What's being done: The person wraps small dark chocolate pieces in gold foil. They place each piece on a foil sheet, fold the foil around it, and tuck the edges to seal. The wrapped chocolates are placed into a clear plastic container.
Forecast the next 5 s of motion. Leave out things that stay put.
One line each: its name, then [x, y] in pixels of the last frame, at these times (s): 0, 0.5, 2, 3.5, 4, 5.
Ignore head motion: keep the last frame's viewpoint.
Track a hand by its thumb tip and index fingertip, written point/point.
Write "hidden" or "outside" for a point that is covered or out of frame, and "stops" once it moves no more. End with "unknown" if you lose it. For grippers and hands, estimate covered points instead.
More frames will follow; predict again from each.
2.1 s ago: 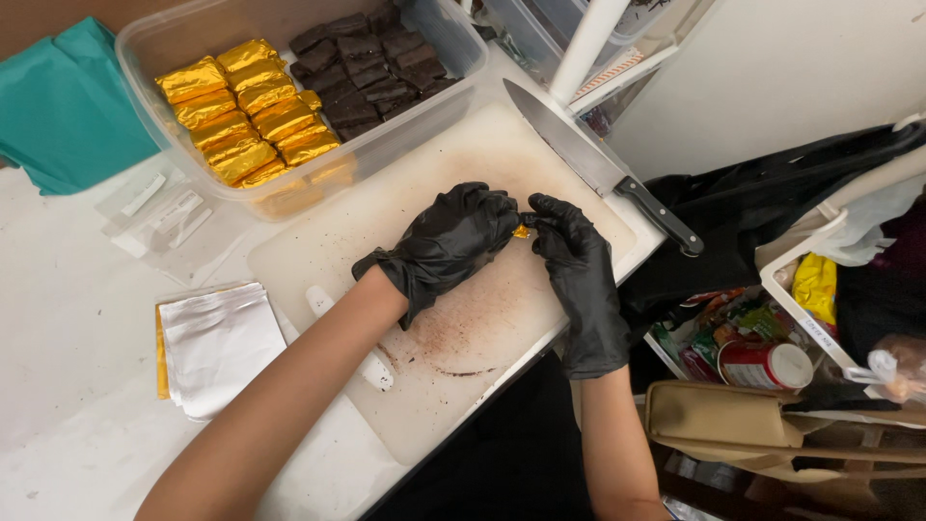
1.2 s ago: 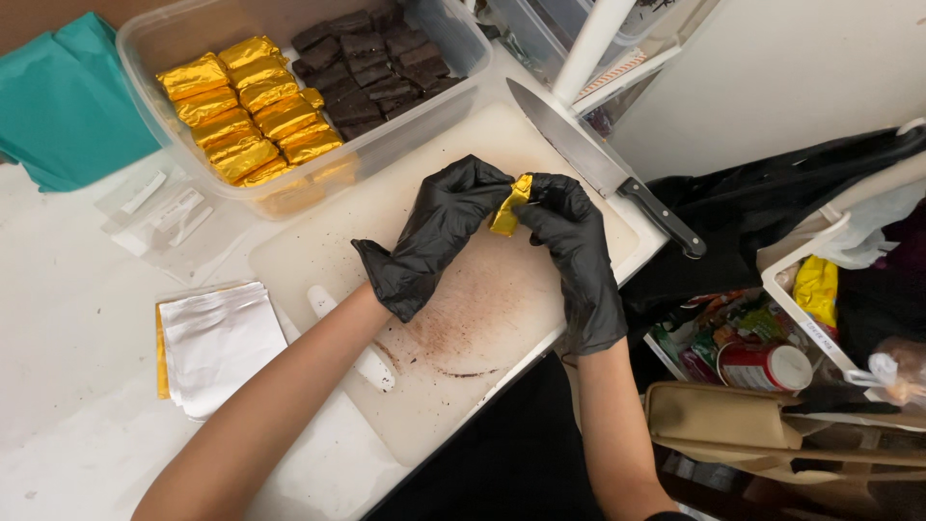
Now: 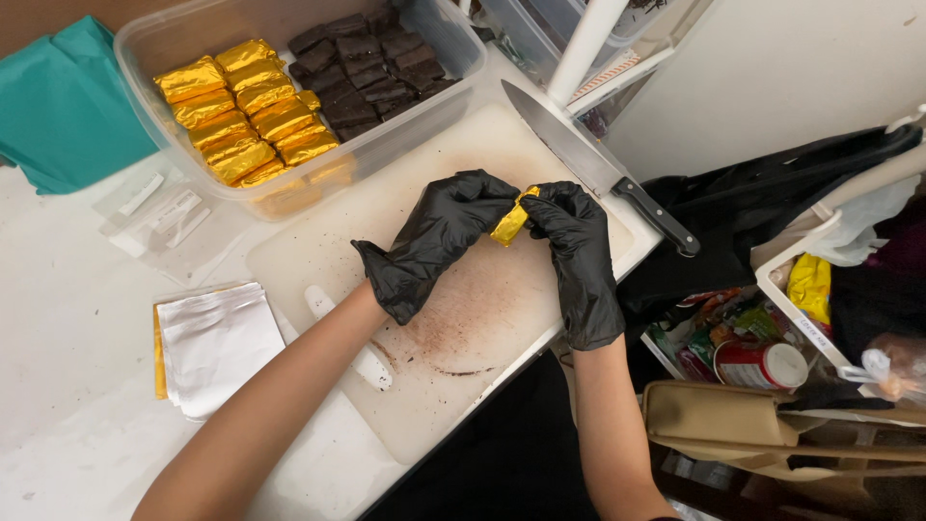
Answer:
gold foil-wrapped chocolate: [512, 219] [519, 216] [519, 225] [505, 204] [512, 210] [520, 196]
left hand: [509, 205]/[518, 196] [513, 199]/[518, 189] [520, 224]/[526, 213] [511, 199]/[512, 181] [513, 212]/[516, 199] [514, 209]/[514, 156]
right hand: [523, 219]/[523, 200] [526, 215]/[526, 200] [536, 202]/[529, 192] [530, 205]/[530, 196] [519, 218]/[520, 202] [531, 209]/[542, 180]

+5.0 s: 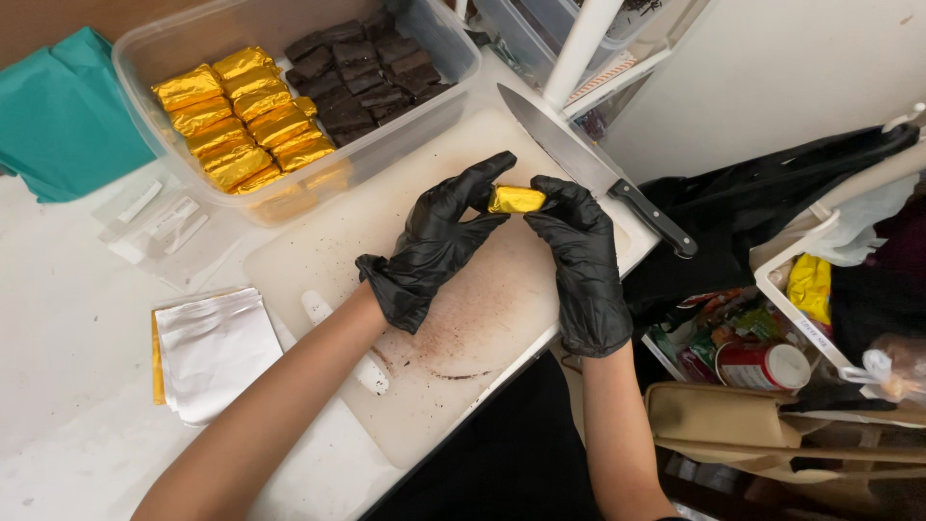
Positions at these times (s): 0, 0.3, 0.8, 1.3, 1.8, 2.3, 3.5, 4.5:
gold foil-wrapped chocolate: [517, 200] [523, 192] [522, 194] [514, 200] [522, 205] [522, 201] [433, 103] hidden
left hand: [510, 212]/[510, 160] [502, 203]/[499, 150] [489, 194]/[498, 175] [501, 198]/[497, 190] [506, 201]/[503, 209] [503, 202]/[496, 204] [401, 93]/[399, 85] [290, 111]/[271, 102]
right hand: [528, 212]/[539, 184] [533, 213]/[550, 182] [528, 216]/[548, 185] [518, 222]/[536, 194] [525, 211]/[527, 195] [541, 213]/[546, 183] [448, 123]/[456, 86] [279, 55]/[277, 46]

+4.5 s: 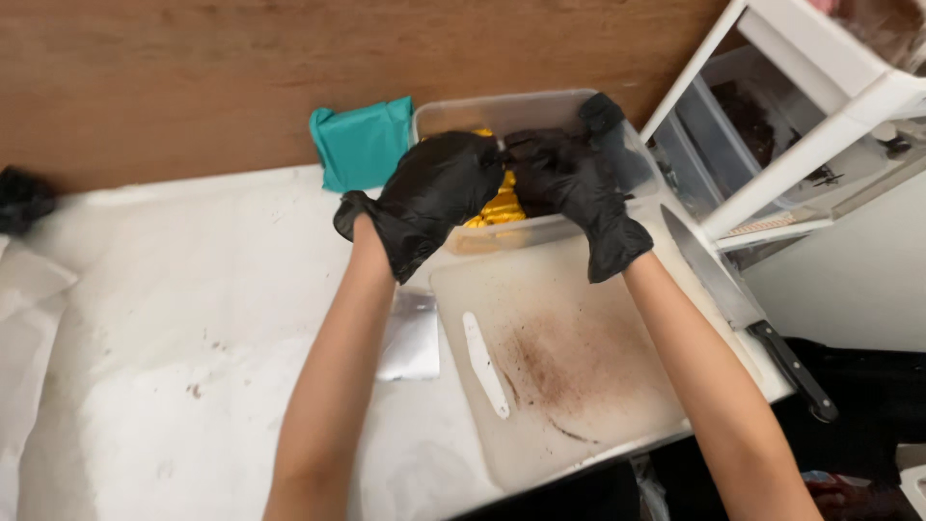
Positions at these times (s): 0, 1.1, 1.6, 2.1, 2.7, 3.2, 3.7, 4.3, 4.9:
gold and silver foil sheet: [401, 337] [401, 332] [411, 343] [477, 335] [635, 324] [632, 320] [621, 310] [625, 310] [626, 319]
left hand: [509, 181]/[494, 171] [366, 343]/[392, 316] [394, 358]/[397, 309] [447, 337]/[463, 327] [620, 312]/[639, 284] [606, 350]/[629, 318] [598, 339]/[613, 304] [591, 301]/[591, 271] [608, 347]/[617, 308]
right hand: [536, 148]/[529, 140] [430, 391]/[413, 349] [438, 402]/[421, 326] [497, 335]/[492, 322] [666, 347]/[668, 338] [653, 353]/[652, 331] [629, 349]/[630, 329] [630, 357]/[641, 329] [655, 356]/[658, 341]

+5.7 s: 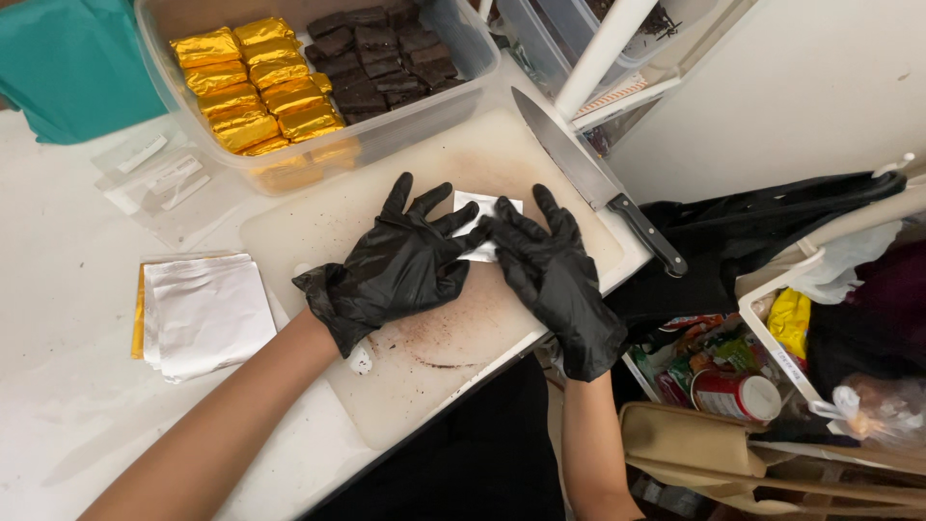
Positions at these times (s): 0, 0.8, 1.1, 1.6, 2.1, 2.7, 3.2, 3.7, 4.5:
dark chocolate piece: hidden hidden hidden hidden hidden [439, 18] [517, 195] [501, 228] [496, 235]
left hand: [461, 270]/[492, 237] [446, 244]/[448, 203] [462, 241]/[471, 205] [456, 238]/[468, 187] [452, 248]/[465, 198] [459, 245]/[470, 196] [453, 244]/[463, 200] [454, 254]/[468, 212] [455, 251]/[458, 207]
right hand: [508, 258]/[492, 218] [536, 251]/[556, 199] [520, 213]/[522, 182] [430, 21]/[435, 13] [444, 46]/[468, 43] [417, 32]/[434, 3] [537, 212]/[539, 182] [509, 261]/[510, 225] [538, 216]/[534, 192]

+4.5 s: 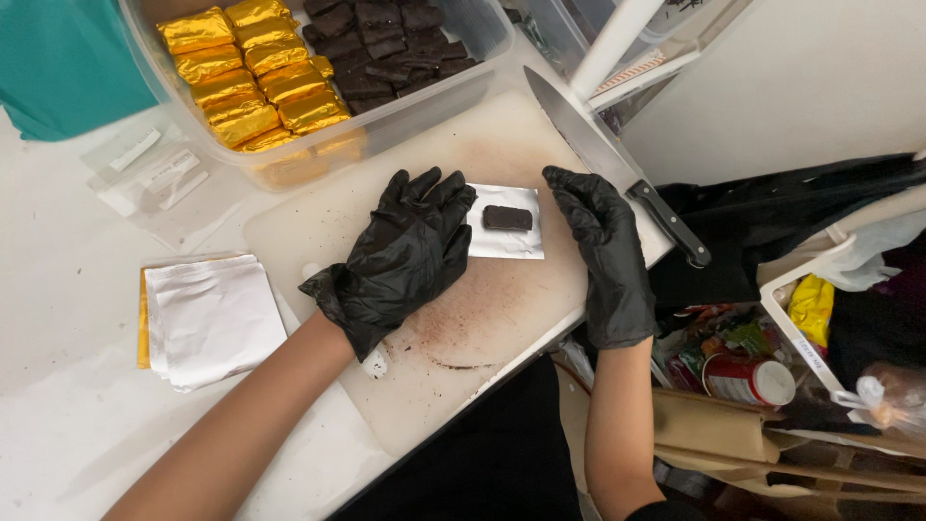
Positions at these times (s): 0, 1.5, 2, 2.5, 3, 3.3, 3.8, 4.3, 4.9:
left hand: [465, 237]/[468, 190] [471, 177]/[449, 133] [476, 203]/[473, 155] [477, 199]/[489, 177] [484, 198]/[497, 179] [478, 205]/[494, 186] [507, 226]/[528, 191] [517, 221]/[492, 182] [518, 230]/[501, 190]
right hand: [553, 198]/[548, 173] [537, 218]/[538, 192] [522, 205]/[532, 186] [523, 218]/[524, 166] [543, 205]/[534, 193] [530, 212]/[525, 197] [528, 232]/[526, 201] [523, 252]/[534, 190] [526, 221]/[533, 187]

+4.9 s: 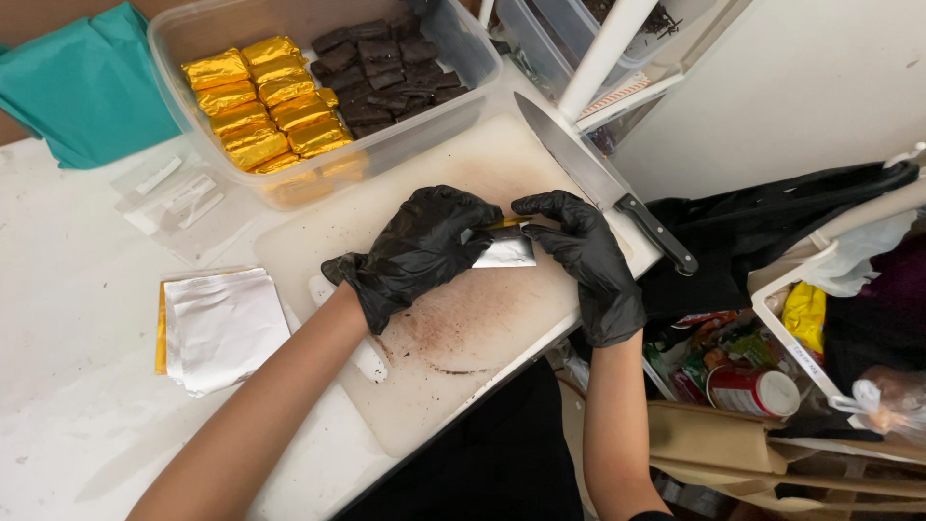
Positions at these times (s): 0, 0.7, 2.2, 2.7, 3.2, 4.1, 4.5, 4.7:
left hand: [507, 242]/[490, 205] [491, 237]/[500, 227] [491, 242]/[500, 222] [507, 242]/[499, 213] [478, 253]/[482, 215] [478, 233]/[496, 223] [463, 237]/[495, 225] [499, 242]/[498, 214]
right hand: [516, 235]/[523, 203] [508, 249]/[513, 216] [503, 250]/[512, 208] [495, 256]/[508, 201] [520, 241]/[508, 202] [503, 246]/[502, 216] stops

